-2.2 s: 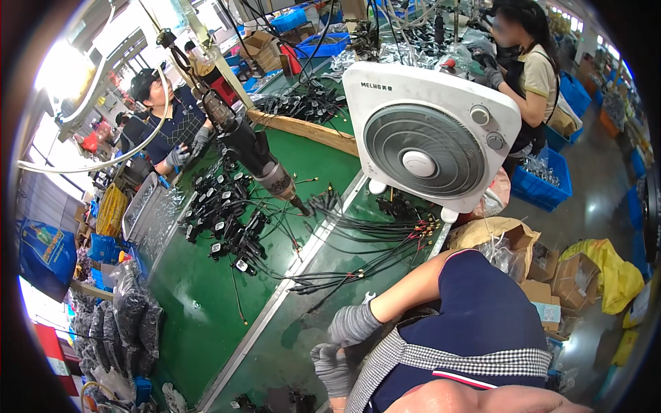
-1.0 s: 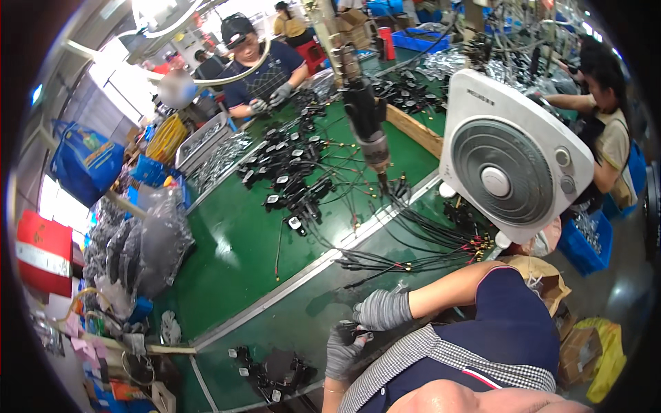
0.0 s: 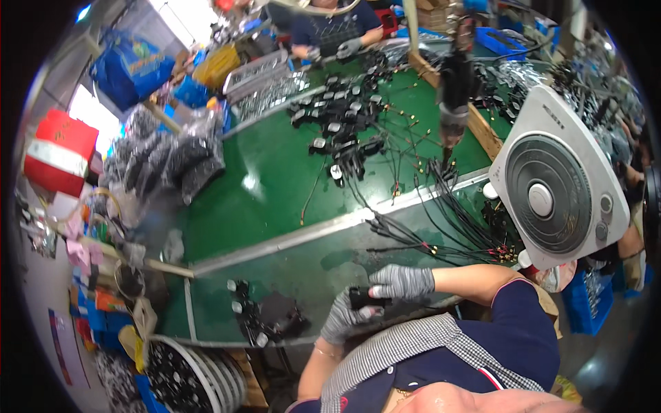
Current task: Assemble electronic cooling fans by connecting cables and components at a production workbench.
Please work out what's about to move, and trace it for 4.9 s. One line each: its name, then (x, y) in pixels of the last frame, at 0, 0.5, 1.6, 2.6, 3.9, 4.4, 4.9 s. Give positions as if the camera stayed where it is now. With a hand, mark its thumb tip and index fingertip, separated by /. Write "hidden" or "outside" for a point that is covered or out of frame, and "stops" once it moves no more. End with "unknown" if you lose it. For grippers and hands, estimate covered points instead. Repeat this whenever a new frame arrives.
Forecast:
small silver open-end wrench: (401, 270) (385, 272) (381, 282) (393, 281) (388, 276) hidden hidden
black plastic housing with silver cap: (362, 297) (375, 283) (365, 281) (395, 305) (351, 301) (357, 306) (361, 294)
thin black cable with metal end: (398, 249) (398, 249) (398, 249) hidden (379, 284) (372, 292) (378, 286)
left hand: (375, 305)/(376, 292) (394, 291)/(384, 282) (378, 285)/(373, 278) (402, 317)/(394, 295) (362, 302)/(361, 293) (365, 316)/(350, 307) (360, 303)/(349, 279)
right hand: (373, 295)/(378, 292) (386, 254)/(384, 260) (378, 296)/(378, 288) (379, 254)/(375, 256) (387, 282)/(387, 275) (383, 291)/(381, 283) (377, 286)/(378, 278)

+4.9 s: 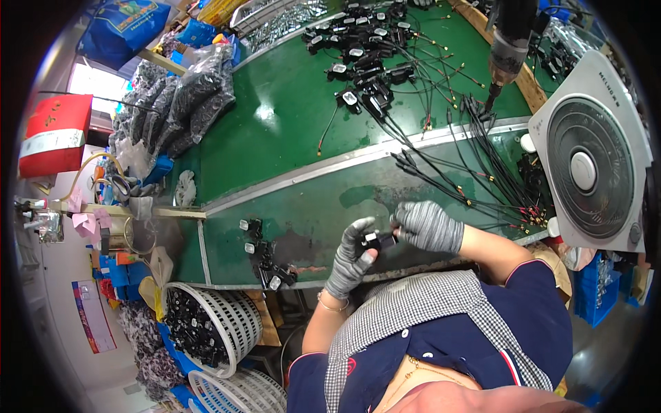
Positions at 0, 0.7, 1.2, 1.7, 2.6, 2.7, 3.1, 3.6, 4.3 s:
thin black cable with metal end: (398, 232) hidden hidden hidden hidden hidden hidden (401, 240) (407, 249)
left hand: (376, 252)/(366, 223) (392, 245)/(388, 237) (393, 246)/(390, 238) (393, 242)/(389, 235) (389, 240)/(385, 232) (387, 239)/(383, 231) (388, 239)/(385, 230) (389, 248)/(373, 218) (394, 260)/(384, 228)
right hand: (397, 233)/(398, 224) (403, 242)/(403, 234) (405, 244)/(406, 237) (401, 241)/(401, 232) (399, 239)/(402, 232) (397, 239)/(400, 232) (399, 242)/(404, 234) (387, 233)/(400, 227) (390, 242)/(395, 243)

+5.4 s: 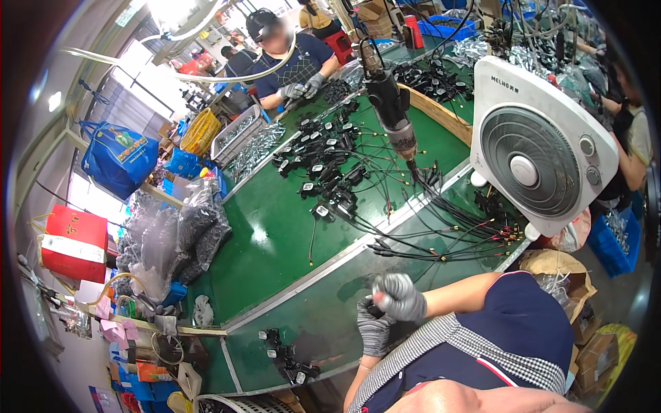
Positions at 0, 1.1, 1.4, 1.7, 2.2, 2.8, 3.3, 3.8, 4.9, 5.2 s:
small silver open-end wrench: hidden (381, 293) (382, 273) (385, 274) (390, 276) (395, 277) (383, 292) hidden (382, 267) (382, 274)
black plastic housing with silver cap: (374, 308) (392, 315) (370, 307) (377, 310) (378, 307) (392, 318) (391, 311) (376, 301) (375, 311) (370, 307)
thin black cable with metal end: hidden hidden hidden hidden hidden (428, 300) (425, 296) hidden (396, 282) (408, 287)
left hand: (392, 306)/(379, 298) (410, 324)/(393, 305) (385, 310)/(364, 298) (392, 314)/(374, 301) (390, 307)/(375, 297) (405, 323)/(386, 305) (402, 316)/(383, 300) (395, 303)/(377, 289) (385, 313)/(363, 309) (384, 310)/(365, 299)
right hand: (375, 297)/(378, 297) (376, 278)/(377, 285) (376, 251)/(378, 250) (378, 299)/(378, 296) (375, 316)/(386, 312) (378, 250)/(381, 253) (369, 264)/(373, 268) (376, 298)/(379, 294) (374, 231)/(376, 235) (374, 302)/(374, 302)

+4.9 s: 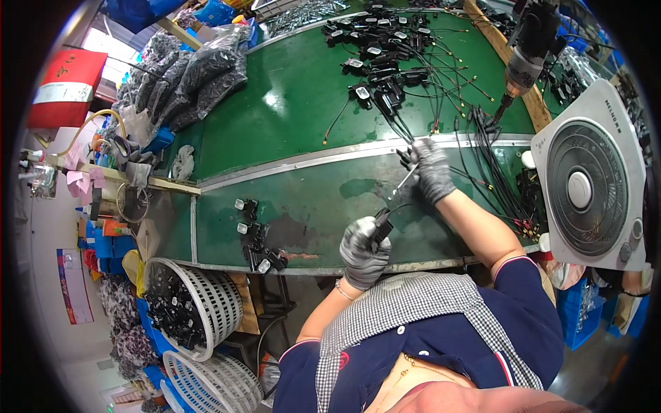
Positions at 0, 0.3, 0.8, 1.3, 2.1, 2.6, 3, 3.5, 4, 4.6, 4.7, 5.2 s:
small silver open-end wrench: (404, 182) (404, 191) (404, 210) (461, 167) (446, 176) (409, 180) (439, 187) (423, 209) (405, 232) (393, 234) stops
black plastic housing with silver cap: (380, 227) (373, 219) (393, 237) (357, 129) (350, 108) stops
black plastic housing with silver cap: (246, 206) (246, 206) (246, 206) (246, 206) (298, 184) (342, 179) (362, 199) (386, 224) (385, 235) (385, 238) (385, 239) (388, 242)
black plastic housing with silver cap: (271, 262) (271, 262) (271, 262) (271, 262) (299, 243) (306, 241) (313, 240) stops
black plastic housing with silver cap: (252, 254) (252, 254) (252, 254) (252, 254) (277, 228) (293, 212) stops
thin black cable with metal end: (411, 205) (419, 217) (432, 236) (413, 159) (413, 152) stops
thin black cable with metal end: hidden hidden hidden hidden hidden (425, 176) (446, 204) (425, 192) stops
left hand: (389, 234)/(371, 219) (388, 229)/(373, 208) (402, 249)/(391, 219) (368, 140)/(345, 121) (306, 197)/(302, 179) (347, 182)/(336, 169) (376, 198)/(376, 183) (385, 232)/(376, 220) (385, 238)/(384, 227) (397, 240)/(391, 227) (398, 240)/(390, 225) (399, 239)/(395, 227)
right hand: (414, 141)/(414, 147) (394, 219)/(395, 219) (398, 166)/(396, 163) (471, 123)/(464, 114) (451, 150)/(444, 151) (417, 188)/(422, 182) (438, 191)/(437, 183) (431, 218)/(431, 208) (423, 234)/(422, 228) (405, 241)/(408, 231) (406, 239)/(408, 230) (411, 241)/(410, 232)

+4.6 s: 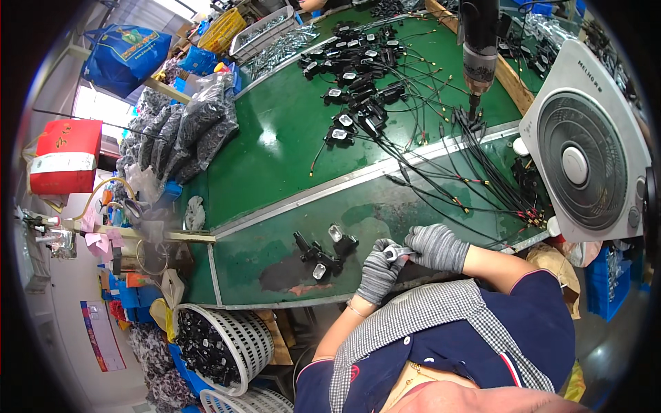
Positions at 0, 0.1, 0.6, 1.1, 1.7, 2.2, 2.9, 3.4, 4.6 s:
small silver open-end wrench: (399, 252) (398, 253) (401, 255) (395, 256) (388, 251) (388, 251) (387, 249) (392, 244) (379, 196)
thin black cable with metal end: (423, 199) (423, 199) (423, 199) (423, 199) (423, 199) (423, 199) (423, 199) (423, 199) (441, 247)
right hand: (411, 256)/(413, 246) (412, 255)/(413, 246) (417, 255)/(416, 247) (412, 254)/(413, 249) (406, 249)/(407, 244) (406, 252)/(408, 245) (400, 259)/(403, 246) (394, 251)/(401, 246) (395, 196)/(400, 193)

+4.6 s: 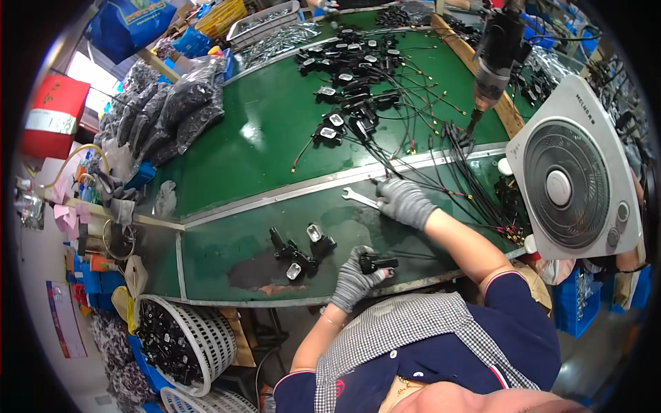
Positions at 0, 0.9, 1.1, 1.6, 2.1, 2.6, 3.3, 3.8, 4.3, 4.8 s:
small silver open-end wrench: (362, 199) (372, 257) (373, 271) (389, 214) (389, 240) (396, 219) (392, 229) (388, 237) (394, 226) (415, 201)
black plastic housing with silver cap: (375, 263) (360, 254) (362, 253) (371, 258) (369, 254) (374, 264) (366, 253) (371, 253) (374, 254) (392, 250)
thin black cable with metal end: (418, 256) hidden hidden (424, 250) (430, 259) (421, 260) hidden hidden (434, 254) (434, 250)
left hand: (387, 272)/(373, 254) (376, 262)/(356, 245) (379, 259)/(359, 244) (386, 268)/(369, 247) (382, 264)/(364, 243) (385, 275)/(371, 252) (384, 263)/(363, 242) (386, 265)/(367, 244) (388, 265)/(371, 245) (399, 262)/(400, 239)
right hand: (379, 201)/(384, 198) (370, 263)/(369, 258) (369, 276)/(366, 270) (399, 186)/(392, 192) (386, 244)/(386, 244) (407, 194)/(398, 201) (379, 256)/(381, 253) (387, 234)/(388, 235) (398, 204)/(396, 218) (422, 178)/(415, 181)

